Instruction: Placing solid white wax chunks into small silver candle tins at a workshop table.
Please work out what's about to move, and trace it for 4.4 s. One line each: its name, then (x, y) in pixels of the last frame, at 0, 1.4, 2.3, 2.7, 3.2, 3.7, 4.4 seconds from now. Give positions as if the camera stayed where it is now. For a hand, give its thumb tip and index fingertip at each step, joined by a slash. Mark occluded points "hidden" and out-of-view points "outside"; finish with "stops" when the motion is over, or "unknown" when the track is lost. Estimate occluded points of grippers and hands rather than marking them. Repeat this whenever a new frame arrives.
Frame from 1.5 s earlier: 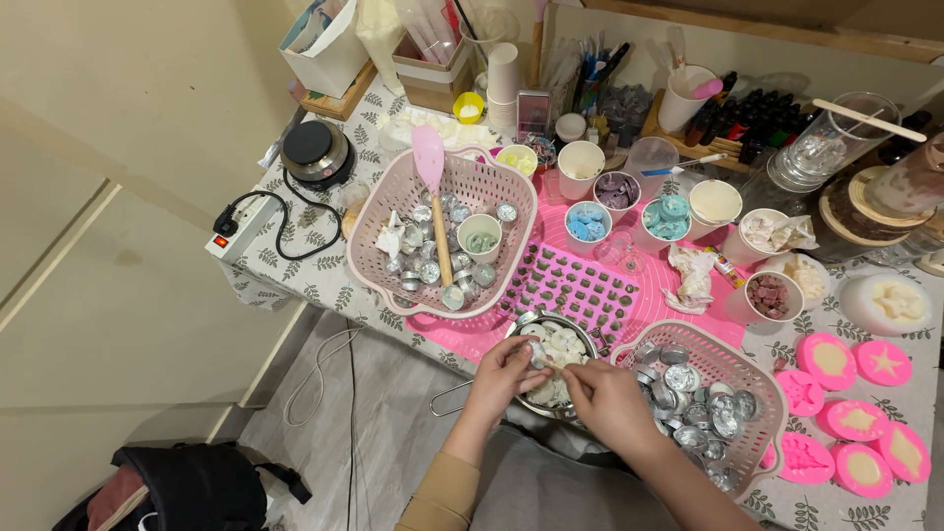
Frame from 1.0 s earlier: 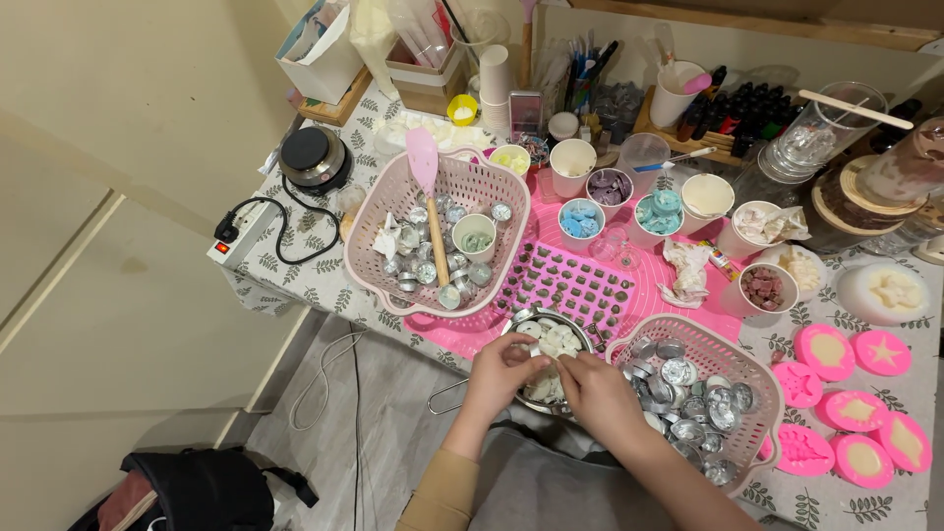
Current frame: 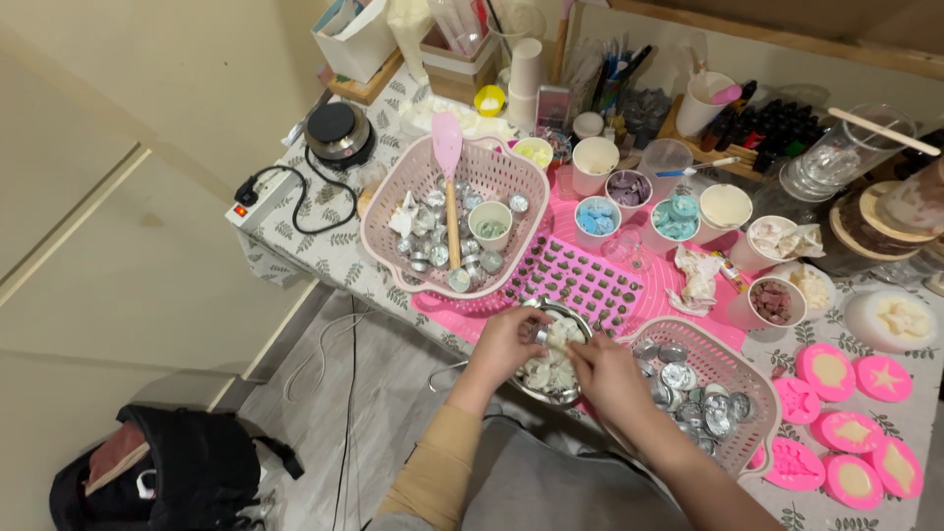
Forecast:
wooden craft stick: (561, 348) (574, 370) (640, 362) (665, 360) (660, 354) (668, 347) (666, 361)
small silver candle tin: (537, 335) (533, 341) (615, 374) hidden hidden hidden hidden
small silver candle tin: hidden hidden (647, 411) (647, 411) (647, 411) (647, 411) (640, 376)
white wax disc: hidden hidden (647, 411) (647, 411) (647, 411) (647, 411) (640, 375)
left hand: (546, 357)/(547, 323) (543, 360)/(529, 324) (618, 407)/(614, 358) (606, 392)/(600, 355) (605, 385)/(602, 355) (597, 382)/(592, 354) (641, 414)/(643, 346)
right hand: (572, 355)/(568, 343) (587, 380)/(587, 377) (683, 387)/(684, 359) (673, 378)/(694, 370) (662, 373)/(684, 357) (670, 363)/(682, 362) (660, 378)/(667, 374)

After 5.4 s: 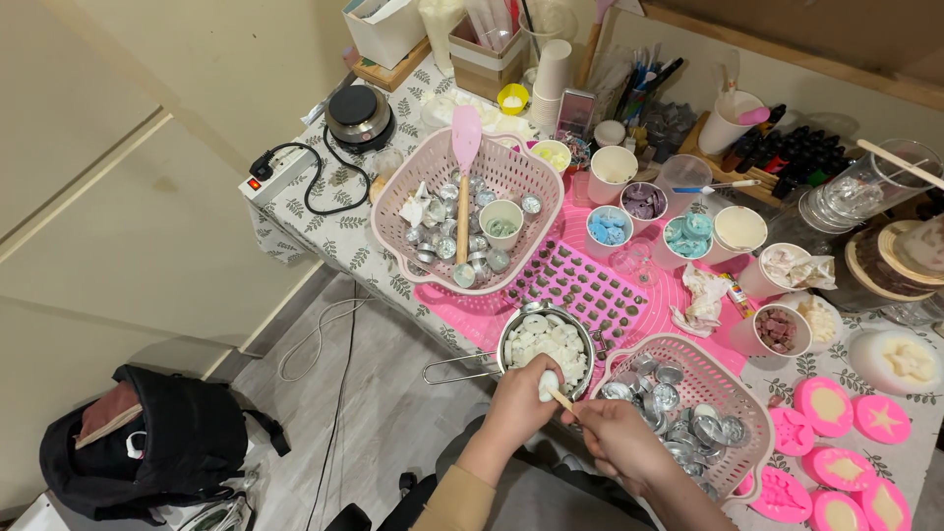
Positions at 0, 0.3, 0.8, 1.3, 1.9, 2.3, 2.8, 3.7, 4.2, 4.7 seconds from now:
wooden craft stick: (562, 400) (560, 395) (556, 385) (557, 379) (566, 363) (566, 371) (566, 363) (567, 368) (564, 372) (576, 367)
small silver candle tin: (547, 385) (548, 382) (545, 371) (542, 368) (555, 357) (541, 366) (544, 365) (551, 358) (545, 364) (554, 357)
white wax disc: (549, 383) (550, 381) (545, 370) (542, 367) (555, 357) (541, 365) (546, 363) (552, 356) (547, 364) (563, 354)
left hand: (560, 396)/(556, 379) (558, 393)/(556, 375) (560, 390)/(554, 371) (554, 391)/(553, 374) (557, 384)/(563, 356) (553, 384)/(552, 362) (549, 387)/(559, 367) (566, 379)/(561, 355) (551, 397)/(559, 378) (552, 344)/(564, 342)
right hand: (580, 410)/(567, 425) (575, 404)/(565, 416) (562, 388)/(555, 406) (559, 381)/(558, 388) (569, 368)/(575, 369) (576, 369)/(583, 389) (578, 361)/(581, 372) (580, 365)/(579, 392) (569, 373)/(565, 386) (582, 366)/(577, 386)

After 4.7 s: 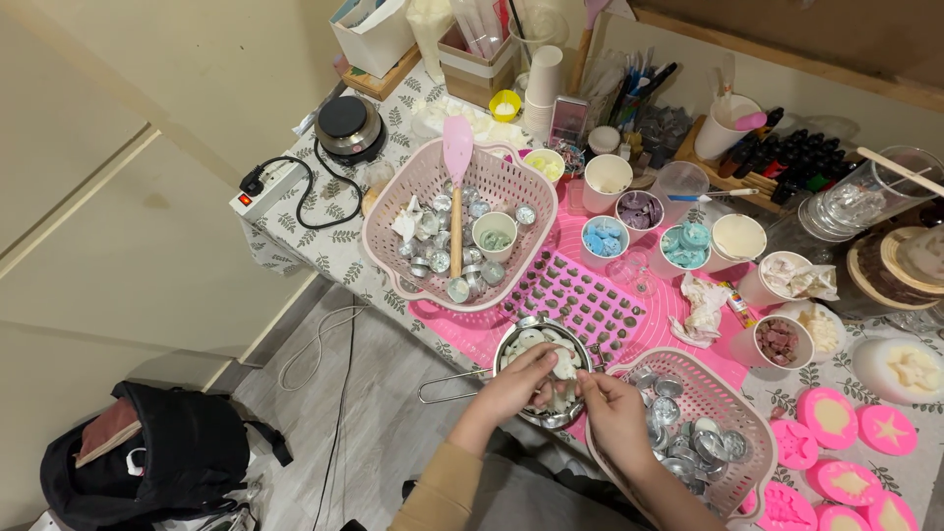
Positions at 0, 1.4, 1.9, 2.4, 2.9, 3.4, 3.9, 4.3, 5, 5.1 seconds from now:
wooden craft stick: (577, 378) (575, 384) (562, 387) (560, 375) (563, 377) (568, 370) (578, 386) (576, 397) (626, 408) (621, 415)
small silver candle tin: (555, 367) (524, 368) (543, 370) (543, 374) (544, 371) (534, 367) (525, 363) (526, 366) (587, 378) (590, 374)
left hand: (552, 355)/(564, 352) (521, 363)/(543, 356) (537, 360)/(541, 358) (544, 370)/(556, 359) (556, 391)/(548, 353) (543, 387)/(536, 352) (540, 384)/(526, 351) (539, 387)/(526, 354) (602, 400)/(588, 363) (605, 395)/(592, 357)
right hand: (583, 377)/(578, 397) (582, 392)/(589, 383) (573, 390)/(582, 403) (574, 378)/(572, 386) (579, 384)/(581, 391) (585, 376)/(586, 378) (591, 397)/(591, 387) (584, 401)/(589, 404) (650, 419)/(651, 426) (637, 424)/(642, 427)

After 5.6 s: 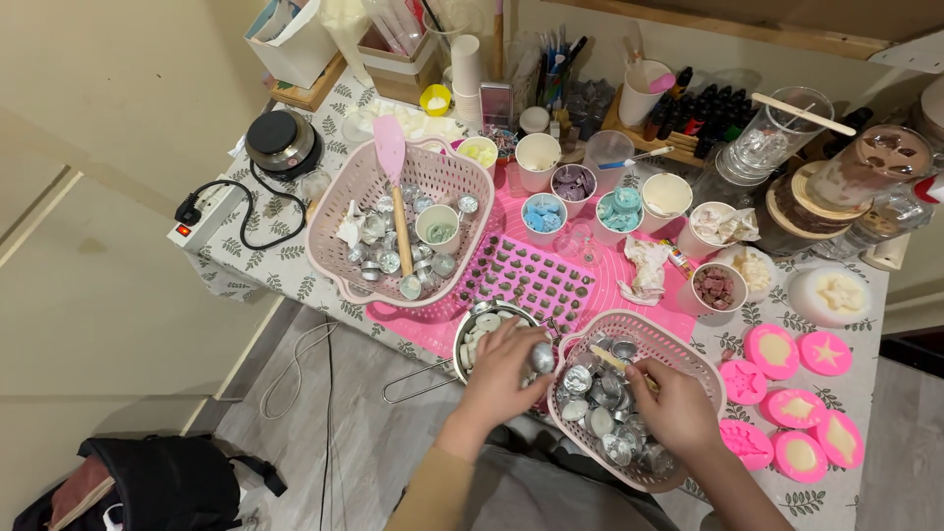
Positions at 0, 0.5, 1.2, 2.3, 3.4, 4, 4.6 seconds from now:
wooden craft stick: (614, 361) (632, 362) (679, 386) (701, 384) (706, 360) (689, 357) (661, 353)
small silver candle tin: (541, 358) (511, 354) (571, 404) hidden hidden hidden hidden
left hand: (550, 378)/(544, 337) (515, 371)/(512, 336) (568, 429)/(584, 375) (619, 392)/(617, 389) (607, 400)/(613, 399) (632, 370)/(626, 352) (618, 377)/(604, 363)
right hand: (629, 372)/(634, 373) (647, 375)/(650, 374) (673, 395)/(683, 387) (691, 398)/(694, 401) (702, 376)/(671, 379) (676, 370)/(671, 381) (665, 369)/(656, 367)

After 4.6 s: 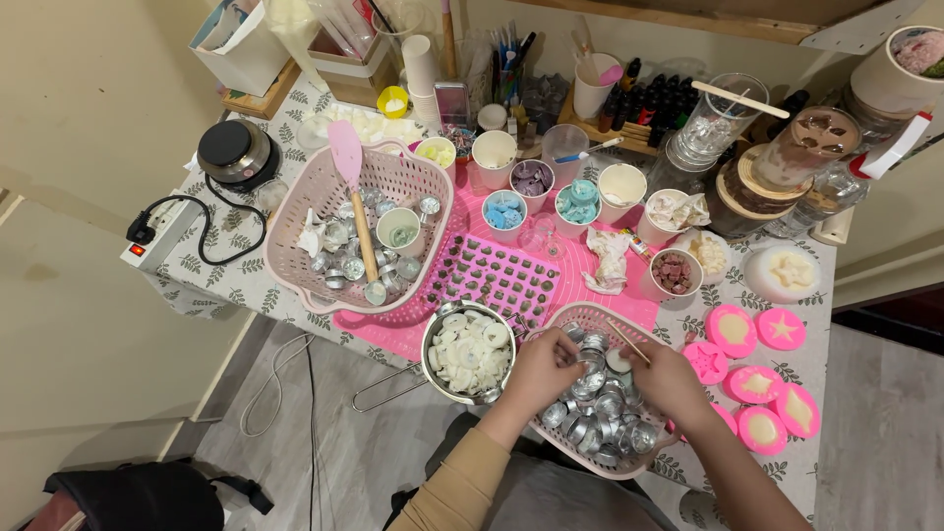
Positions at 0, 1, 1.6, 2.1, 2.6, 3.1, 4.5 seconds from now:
wooden craft stick: (628, 342) (610, 367) (613, 367) (633, 347) (647, 366) (463, 263) (495, 364)
small silver candle tin: (618, 360) (580, 370) (552, 367) (562, 367) (584, 375) (563, 364) (470, 357)
small silver candle tin: hidden hidden hidden (629, 367) (620, 376) (457, 291) hidden
left hand: (585, 369)/(572, 357) (578, 370)/(596, 357) (551, 362)/(563, 350) (560, 360)/(570, 353) (581, 369)/(595, 363) (548, 358)/(562, 342) (481, 372)/(470, 341)
right hand: (632, 358)/(625, 357) (612, 380)/(627, 380) (610, 378)/(635, 380) (627, 374)/(647, 358) (621, 383)/(639, 378) (456, 293)/(479, 284) (511, 366)/(511, 383)

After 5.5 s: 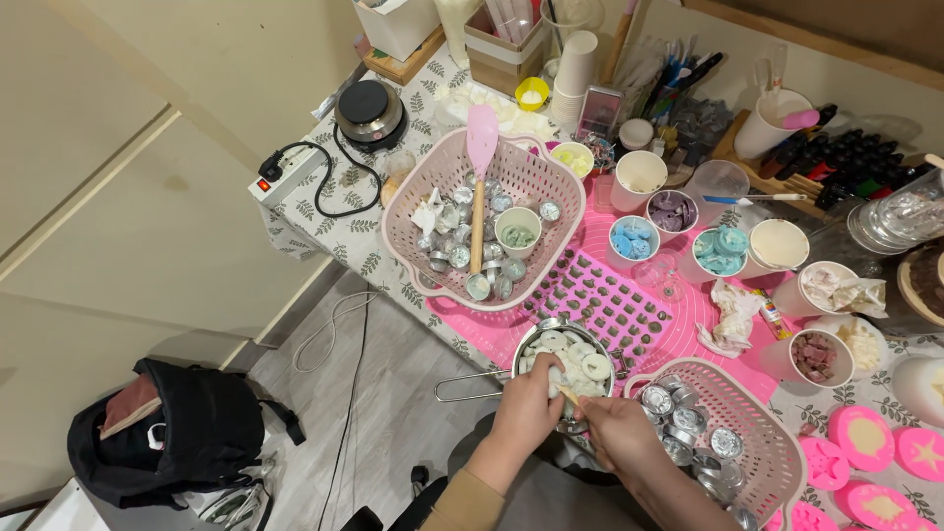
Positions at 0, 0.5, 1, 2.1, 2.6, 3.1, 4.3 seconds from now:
wooden craft stick: (569, 395) (569, 394) (583, 377) (583, 382) (588, 386) (581, 370) (590, 390)
small silver candle tin: (553, 382) (554, 387) (565, 362) (566, 384) (572, 392) (565, 364) (575, 386)
left hand: (562, 395)/(557, 364) (561, 399)/(560, 373) (567, 365)/(573, 352) (573, 354)/(565, 378) (580, 360)/(569, 388) (555, 338)/(579, 359) (585, 361)/(588, 385)
right hand: (585, 402)/(579, 420) (580, 400)/(579, 419) (595, 384)/(585, 400) (597, 397)/(590, 394) (604, 400)/(597, 389) (590, 386)/(579, 393) (598, 400)/(591, 396)

